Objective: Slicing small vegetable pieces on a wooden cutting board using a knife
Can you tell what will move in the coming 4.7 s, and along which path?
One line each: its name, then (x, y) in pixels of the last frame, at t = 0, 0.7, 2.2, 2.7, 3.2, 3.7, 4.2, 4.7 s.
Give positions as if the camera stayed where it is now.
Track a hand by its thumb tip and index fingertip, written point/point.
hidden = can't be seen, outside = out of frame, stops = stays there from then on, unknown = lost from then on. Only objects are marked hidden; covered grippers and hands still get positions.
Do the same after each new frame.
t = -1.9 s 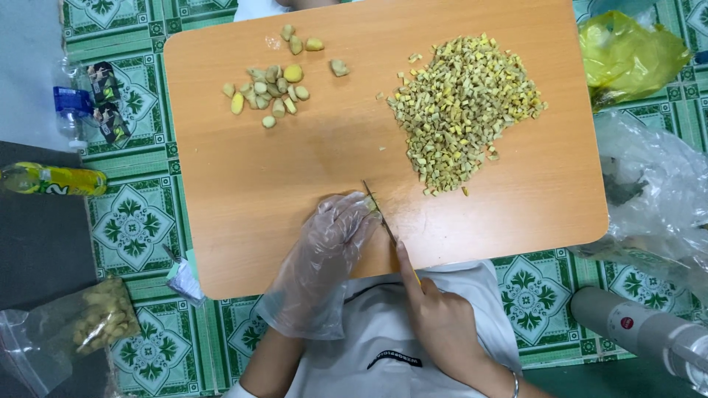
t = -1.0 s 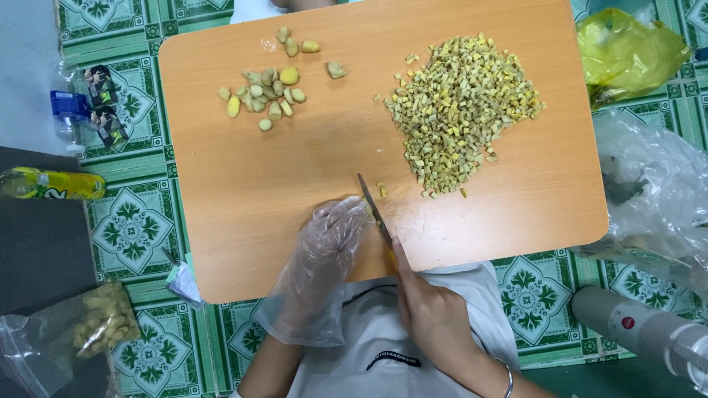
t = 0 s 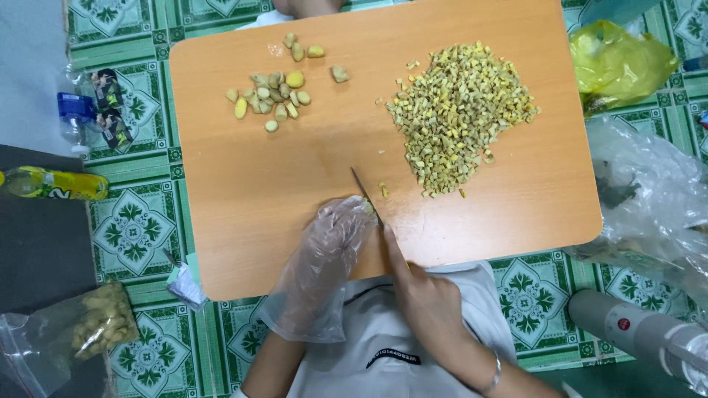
yellow-handled knife: (384, 228) (393, 235) (383, 225) (399, 239) (386, 236) (386, 236) (386, 237) (385, 231)
left hand: (367, 235)/(374, 214) (366, 230)/(372, 211) (364, 236)/(373, 216) (367, 231)/(378, 216) (353, 227)/(350, 191) (354, 226)/(368, 182) stops
right hand: (406, 271)/(395, 227) (408, 273)/(406, 234) (404, 274)/(393, 228) (415, 283)/(412, 240) (401, 275)/(398, 237) (400, 276)/(396, 237) (402, 276)/(394, 237) (407, 278)/(394, 232)

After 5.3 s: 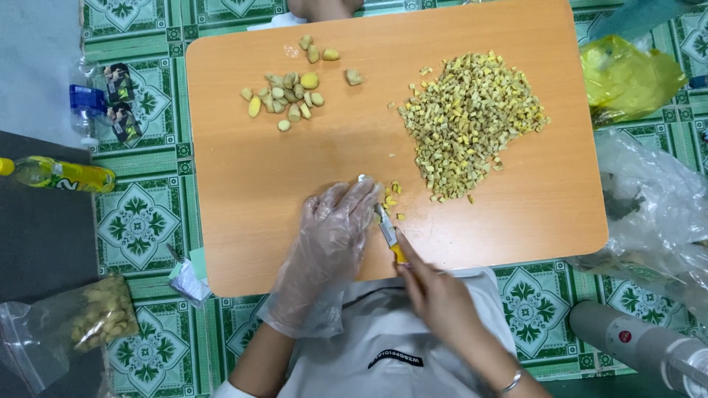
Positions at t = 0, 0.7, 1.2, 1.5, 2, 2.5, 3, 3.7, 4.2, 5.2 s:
yellow-handled knife: (393, 242) (415, 238) (405, 248) (393, 253) (393, 251) (392, 251) (391, 246) (393, 250) (390, 247) (391, 242)
small yellow ginger piece: (384, 203) (382, 215) (371, 210) (371, 204) (371, 201) (370, 201) (369, 200) (366, 210) stops
left hand: (366, 226)/(378, 186) (382, 235)/(376, 207) (364, 234)/(368, 210) (359, 234)/(349, 199) (365, 240)/(365, 195) (365, 235)/(364, 195) (366, 232)/(366, 194) (360, 224)/(359, 205) (361, 220)/(357, 207) (350, 224)/(359, 187)
right hand: (407, 271)/(406, 231) (426, 275)/(431, 235) (425, 290)/(425, 249) (413, 294)/(409, 253) (410, 292)/(407, 253) (411, 295)/(407, 252) (409, 290)/(401, 248) (412, 291)/(407, 250) (409, 284)/(403, 244) (410, 282)/(402, 243)

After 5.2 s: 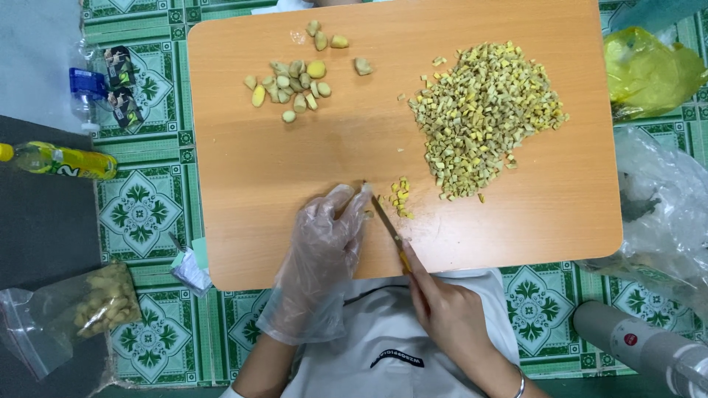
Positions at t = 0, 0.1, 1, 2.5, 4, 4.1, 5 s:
yellow-handled knife: (398, 241) (400, 241) (389, 240) (410, 236) (417, 235) (425, 237) (405, 249)
right hand: (417, 282)/(409, 242) (419, 282)/(414, 243) (421, 290)/(400, 245) (428, 268)/(424, 231) (439, 271)/(432, 234) (443, 272)/(436, 234) (422, 290)/(420, 251)

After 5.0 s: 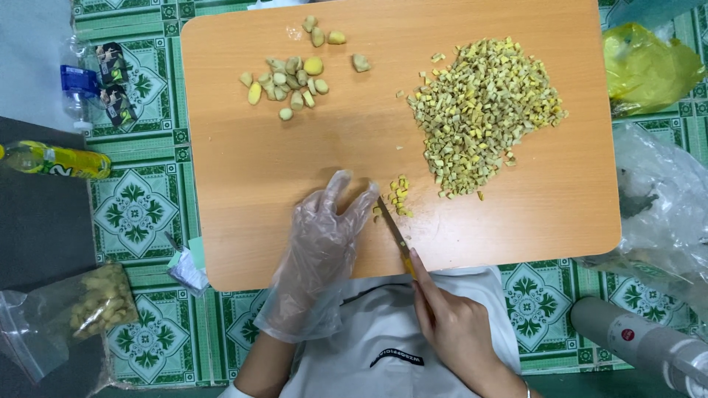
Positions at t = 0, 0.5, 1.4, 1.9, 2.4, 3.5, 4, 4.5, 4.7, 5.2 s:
yellow-handled knife: (404, 249) (404, 248) (403, 245) (407, 258) (444, 232) (501, 187) (537, 165) (541, 181) (457, 220) (399, 239)
small yellow ginger piece: (378, 208) (378, 208) (380, 207) (397, 200) (399, 200) hidden hidden hidden hidden hidden
small round pale ginger piece: (285, 114) (285, 114) (285, 114) (285, 114) (285, 114) (285, 114) (285, 114) (317, 154) (329, 170) (359, 210)
left hand: (349, 223)/(372, 186) (352, 227)/(377, 186) (357, 223)/(377, 184) (343, 210)/(348, 180) (349, 216)/(362, 184) (303, 217)/(289, 189) (292, 137)/(273, 96) (323, 179)/(322, 172) (359, 231)/(366, 208) (359, 224)/(356, 206)
right hand: (421, 290)/(419, 251) (423, 291)/(422, 250) (422, 285)/(416, 243) (433, 290)/(429, 251) (468, 262)/(460, 229) (512, 216)/(513, 190) (541, 193)/(544, 179) (530, 205)/(531, 192) (474, 243)/(475, 224) (433, 286)/(416, 246)

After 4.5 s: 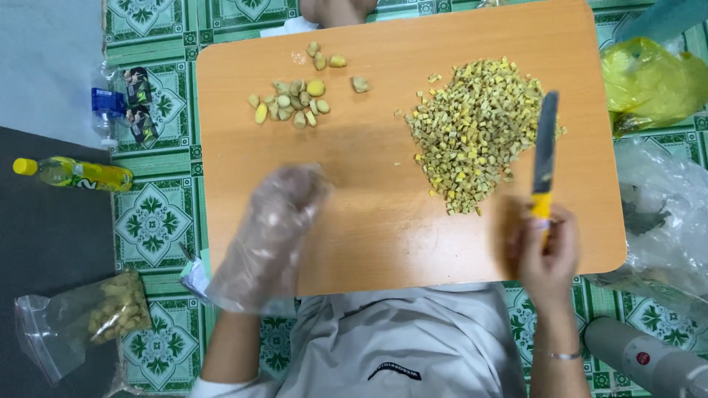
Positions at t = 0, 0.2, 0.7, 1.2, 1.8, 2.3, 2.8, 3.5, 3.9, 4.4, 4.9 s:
yellow-handled knife: (542, 192) (457, 231) (398, 249) (398, 249) (392, 245) (411, 256) (401, 260) (409, 258) (456, 255) (421, 261) (400, 262)
small round pale ginger piece: (314, 166) (325, 181) (355, 219) (352, 218) (363, 229) (357, 224) (361, 225) (369, 222) (368, 224) stops
left hand: (320, 189)/(319, 182) (355, 240)/(362, 217) (355, 233)/(352, 216) (351, 230)/(348, 218) (361, 236)/(357, 224) (360, 237)/(353, 222) (362, 243)/(351, 209) (361, 241)/(355, 212) (349, 233)/(381, 210) (371, 243)/(364, 210) (364, 243)/(360, 216)
right hand: (530, 216)/(532, 204) (474, 254)/(475, 235) (431, 296)/(414, 255) (431, 297)/(410, 255) (418, 292)/(399, 245) (437, 300)/(422, 257) (430, 307)/(412, 263) (432, 292)/(422, 255) (470, 287)/(467, 248) (438, 306)/(439, 259) (416, 309)/(416, 263)

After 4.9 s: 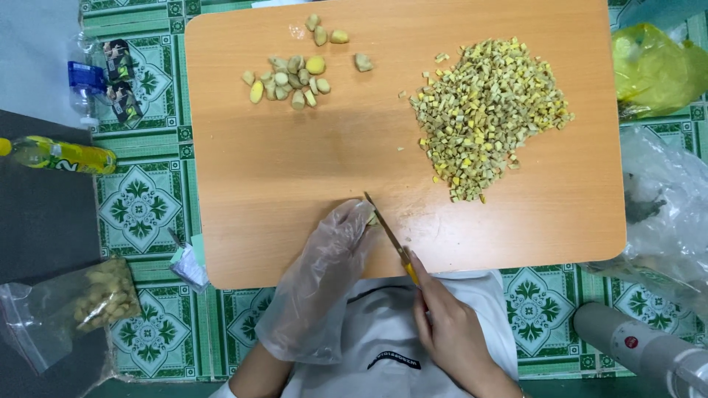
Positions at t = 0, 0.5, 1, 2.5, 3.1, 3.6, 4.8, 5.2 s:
yellow-handled knife: (404, 255) (400, 254) (400, 252) (408, 252) (398, 253) (395, 251) (484, 220) (452, 231)
left hand: (370, 236)/(366, 208) (367, 235)/(359, 209) (360, 232)/(367, 200) (370, 237)/(359, 206) (370, 241)/(367, 200) (369, 239)/(369, 206) (349, 245)/(323, 197) (329, 235)/(322, 194)
right hand: (420, 302)/(420, 256) (421, 302)/(418, 256) (421, 300)/(418, 255) (422, 295)/(424, 254) (416, 295)/(412, 254) (414, 294)/(409, 252) (490, 254)/(492, 218) (465, 267)/(467, 235)

